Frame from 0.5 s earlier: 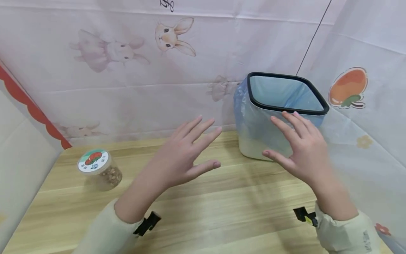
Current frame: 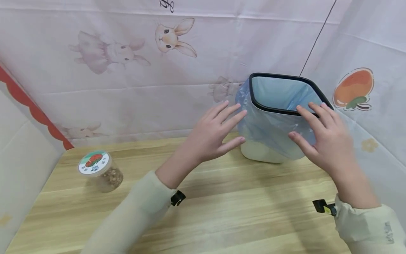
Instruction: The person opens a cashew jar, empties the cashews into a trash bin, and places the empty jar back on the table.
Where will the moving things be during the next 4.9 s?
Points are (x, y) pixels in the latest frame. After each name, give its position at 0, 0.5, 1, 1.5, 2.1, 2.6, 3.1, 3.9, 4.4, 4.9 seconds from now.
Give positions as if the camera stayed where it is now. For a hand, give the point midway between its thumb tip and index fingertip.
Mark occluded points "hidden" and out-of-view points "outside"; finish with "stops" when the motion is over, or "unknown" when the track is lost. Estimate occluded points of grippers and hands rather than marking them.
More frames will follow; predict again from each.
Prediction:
trash bin with black rim and blue liner: (282, 116) (282, 116) (282, 116) (278, 119) (270, 121) (265, 122) (253, 123) (238, 125) (234, 126) (227, 127)
left hand: (242, 126) (261, 118) (272, 109) (269, 112) (258, 115) (251, 118) (241, 117) (224, 121) (221, 123) (213, 123)
right hand: (291, 122) (304, 111) (304, 110) (301, 113) (289, 116) (285, 118) (275, 117) (259, 120) (255, 121) (249, 121)

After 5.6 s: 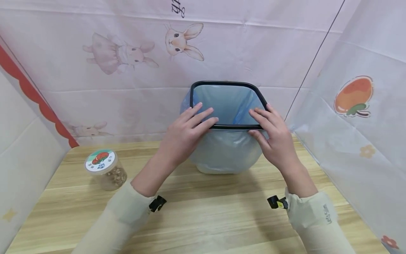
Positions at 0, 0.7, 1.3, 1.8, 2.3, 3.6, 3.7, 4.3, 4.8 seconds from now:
trash bin with black rim and blue liner: (225, 128) (216, 128) (208, 130) (202, 131) (198, 131) (192, 131) stops
left hand: (210, 124) (198, 125) (190, 127) (184, 129) unknown
right hand: (246, 123) (235, 122) (228, 123) (222, 125) (216, 125) (211, 125) (212, 127) (179, 147) (131, 166)

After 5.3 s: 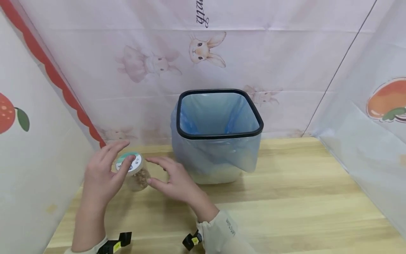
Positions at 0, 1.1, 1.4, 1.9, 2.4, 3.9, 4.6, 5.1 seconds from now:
clear cashew jar: (136, 176) (140, 177) (142, 176) (143, 177) (144, 178) (194, 187) (216, 188) (219, 193)
round jar lid with white, red and green label: (129, 162) (132, 164) (133, 164) (133, 166) (135, 166) (177, 181) (196, 181) (204, 182)
left hand: (131, 150) (139, 163) (139, 163) (140, 163) (144, 161) (192, 181) (212, 182) (212, 180)
right hand: (143, 169) (138, 175) (137, 175) (136, 175) (133, 174) (178, 186) (199, 188) (201, 192)

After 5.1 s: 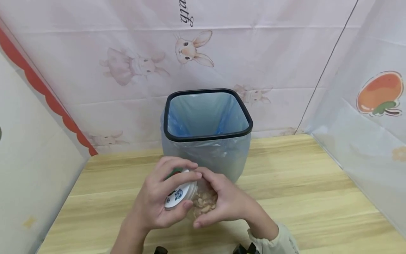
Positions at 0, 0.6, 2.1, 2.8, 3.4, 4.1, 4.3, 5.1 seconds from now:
clear cashew jar: (200, 198) (197, 197) (197, 192) (200, 201) (198, 198) (198, 190) (198, 190) (199, 196)
round jar lid with white, red and green label: (180, 190) (177, 187) (177, 183) (177, 195) (175, 192) (176, 183) (177, 184) (175, 189)
left hand: (193, 186) (192, 185) (191, 181) (190, 196) (190, 191) (191, 180) (190, 181) (190, 184)
right hand: (187, 197) (181, 193) (182, 190) (186, 203) (184, 199) (183, 188) (184, 189) (183, 194)

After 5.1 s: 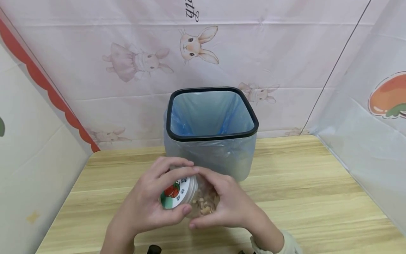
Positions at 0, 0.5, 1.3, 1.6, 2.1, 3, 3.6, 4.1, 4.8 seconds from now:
left hand: (193, 186) (192, 183) (193, 189) (192, 183) (194, 182) (197, 188) (195, 182) (199, 192) (195, 183)

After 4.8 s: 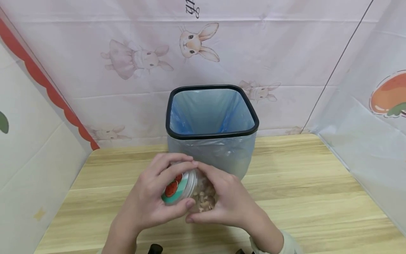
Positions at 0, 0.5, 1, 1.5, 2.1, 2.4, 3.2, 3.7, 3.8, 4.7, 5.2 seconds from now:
clear cashew jar: (201, 193) (204, 201) (204, 200) (201, 196) (204, 201) (202, 197) (204, 201) (201, 194) (200, 194) (202, 197) (200, 193)
round jar lid with white, red and green label: (178, 186) (180, 194) (179, 192) (178, 188) (180, 193) (178, 188) (178, 194) (177, 187) (177, 185) (178, 189) (177, 185)
left hand: (195, 182) (198, 196) (197, 194) (197, 186) (197, 194) (196, 186) (197, 197) (197, 184) (196, 182) (197, 190) (195, 183)
right hand: (185, 191) (188, 201) (186, 199) (184, 194) (187, 200) (184, 195) (185, 200) (184, 193) (184, 192) (185, 194) (184, 191)

